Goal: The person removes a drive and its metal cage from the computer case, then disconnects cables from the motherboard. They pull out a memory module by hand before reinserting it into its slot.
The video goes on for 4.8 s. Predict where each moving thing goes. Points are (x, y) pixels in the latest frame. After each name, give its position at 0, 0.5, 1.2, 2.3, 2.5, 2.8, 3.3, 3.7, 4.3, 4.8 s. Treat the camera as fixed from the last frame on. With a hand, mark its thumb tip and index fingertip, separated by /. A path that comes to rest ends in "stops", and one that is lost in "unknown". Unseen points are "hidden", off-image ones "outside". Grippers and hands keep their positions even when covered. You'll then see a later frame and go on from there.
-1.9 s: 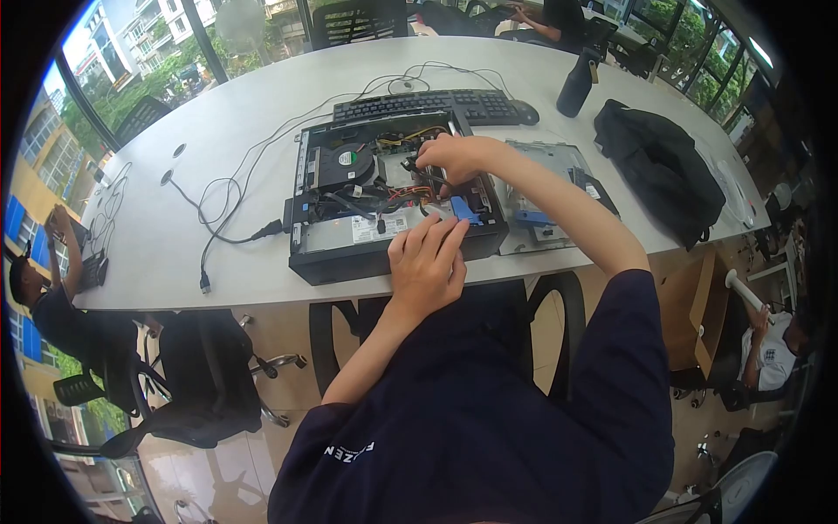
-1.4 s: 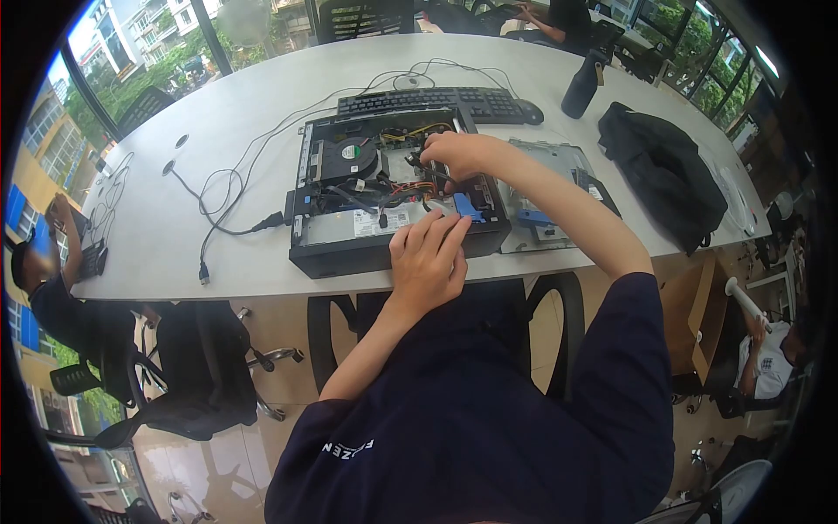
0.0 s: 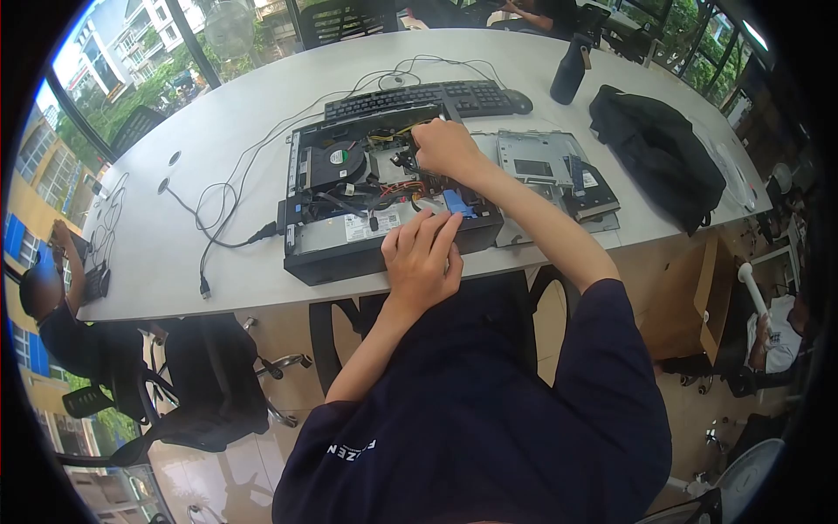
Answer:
blue memory module: (427, 144) (592, 140) (595, 189) (588, 185) stops
multicolored power cable bundle: (401, 189) (401, 189) (401, 189) (401, 189) (401, 189) (401, 189) (401, 190) (403, 191) (421, 200) (431, 204)
black SATA data cable: (346, 206) (346, 206) (346, 206) (346, 206) (346, 206) (346, 206) (346, 206) (344, 203) (364, 214) (367, 214)
left hand: (449, 247)/(456, 216) (451, 247)/(455, 216) (449, 248)/(456, 215) (450, 247)/(455, 216) (448, 249)/(450, 220) (439, 254)/(454, 249) (386, 243)/(391, 224) (391, 242)/(380, 210) (353, 243)/(344, 208) (372, 238)/(366, 232)
right hand: (425, 149)/(424, 144) (600, 147)/(596, 141) (613, 188)/(611, 186) (535, 197)/(526, 182) (424, 212)/(421, 156) (400, 219)/(398, 163) (416, 202)/(406, 171) (404, 197)/(404, 169) (417, 155)/(409, 195) (411, 173)/(415, 200)

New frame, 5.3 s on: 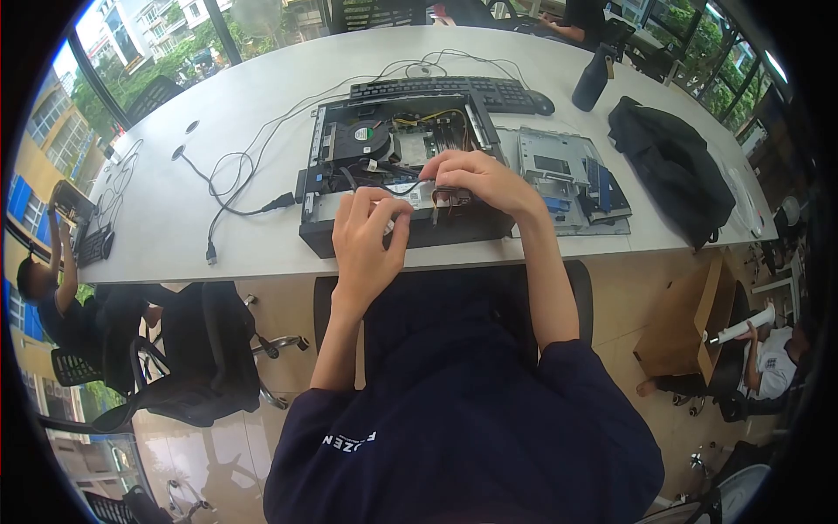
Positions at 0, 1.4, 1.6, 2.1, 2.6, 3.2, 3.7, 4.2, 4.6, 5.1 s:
black SATA data cable: (388, 189) (355, 187) (354, 188) (352, 187) (353, 189) (355, 190) (401, 207) (407, 226) (410, 228) (410, 214)
left hand: (402, 216)/(405, 213) (425, 226)/(418, 206) (429, 232)/(418, 206) (422, 234)/(418, 203) (423, 233)/(416, 204) (423, 230)/(414, 205) (404, 218)/(399, 191) (421, 225)/(415, 210) (424, 227)/(413, 219) (429, 209)/(411, 207)
right hand: (439, 172)/(432, 185) (445, 214)/(438, 202) (440, 211)/(428, 192) (433, 223)/(413, 185) (435, 237)/(409, 188) (432, 174)/(423, 176) (445, 161)/(445, 182) (449, 141)/(442, 199) (450, 154)/(433, 172) (454, 191)/(426, 157)

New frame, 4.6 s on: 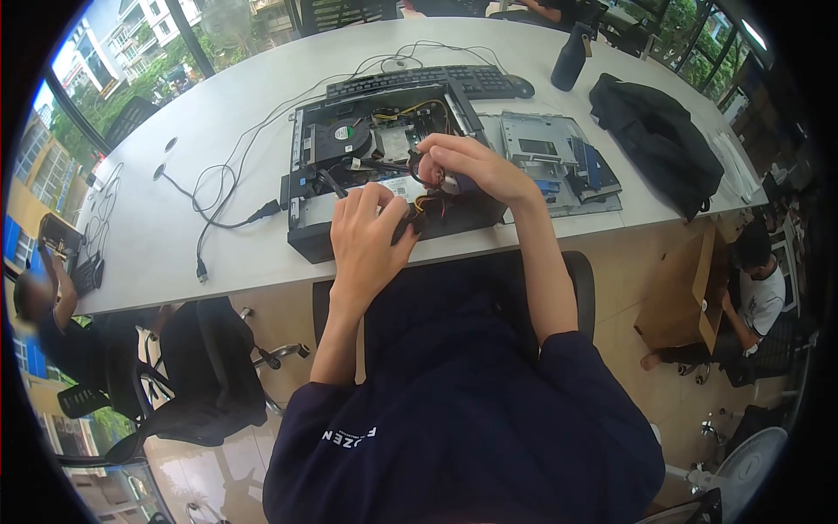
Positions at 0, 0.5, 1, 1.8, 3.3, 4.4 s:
multicolored power cable bundle: (428, 196) (425, 180) (423, 172) (416, 171) (434, 200) (438, 204)
black SATA data cable: (401, 224) (399, 210) (398, 208) (394, 201) (412, 208) (408, 228)
left hand: (414, 221)/(403, 214) (418, 202)/(400, 203) (420, 199)/(396, 204) (409, 199)/(374, 176) (419, 235)/(424, 206) (405, 247)/(411, 226)
right hand: (435, 144)/(418, 165) (442, 182)/(410, 150) (430, 173)/(427, 151) (427, 178)/(420, 168) (441, 172)/(420, 186) (425, 177)/(411, 174)

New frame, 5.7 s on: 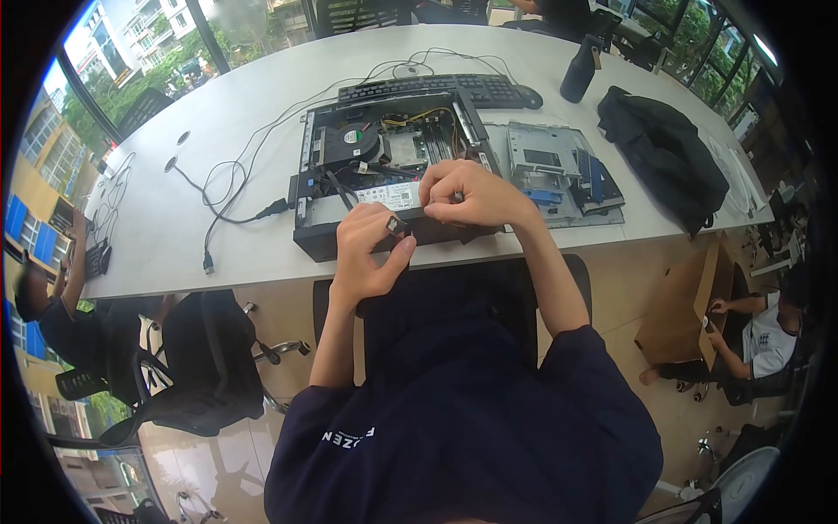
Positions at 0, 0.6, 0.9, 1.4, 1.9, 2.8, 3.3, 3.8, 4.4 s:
black memory module: (584, 166) (584, 166) (584, 166) (585, 167) (583, 161) (602, 138) (573, 128) (492, 113) (442, 108)
black SATA data cable: (394, 228) (402, 222) (418, 225) (422, 232) (424, 229) stops
left hand: (408, 242)/(398, 242) (424, 233)/(421, 214) (430, 239)/(425, 227) (426, 240)/(423, 233) (425, 238)/(423, 232) (428, 237)/(421, 232) (427, 238)/(419, 232) (429, 239)/(416, 235) (427, 239)/(413, 237)
right hand: (432, 211)/(456, 216) (445, 215)/(447, 210) (508, 209)/(496, 193) (579, 179)/(591, 167) (585, 170)/(586, 163) (610, 152)/(608, 149) (581, 134)/(570, 127) (501, 123)/(501, 119) (436, 95)/(434, 97)

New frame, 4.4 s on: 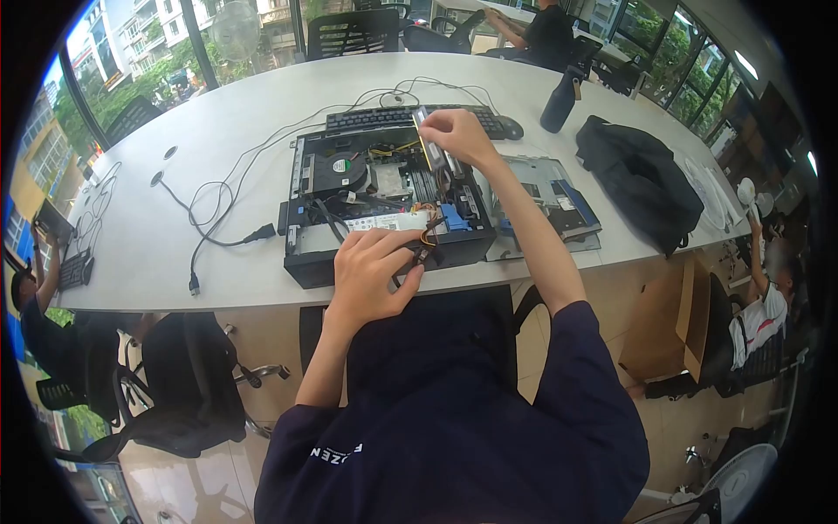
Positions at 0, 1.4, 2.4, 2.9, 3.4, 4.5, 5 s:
black memory module: (429, 140) (434, 175) (429, 177) (424, 176) stops
right hand: (425, 128)/(421, 129) (427, 159)/(426, 151) (426, 164)/(424, 162) (422, 171)/(418, 146) (430, 194)/(422, 152) (413, 155)/(417, 147) (432, 190)/(420, 151)

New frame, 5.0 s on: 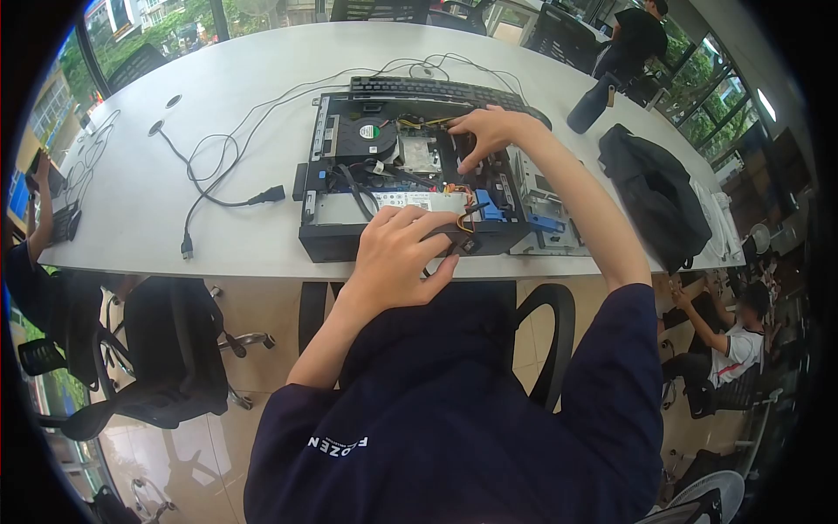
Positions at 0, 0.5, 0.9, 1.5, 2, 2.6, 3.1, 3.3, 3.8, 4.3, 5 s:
black SATA data cable: (457, 241) (458, 242) (457, 243) (457, 243) (457, 243) (457, 243) (374, 209) (376, 198) stops

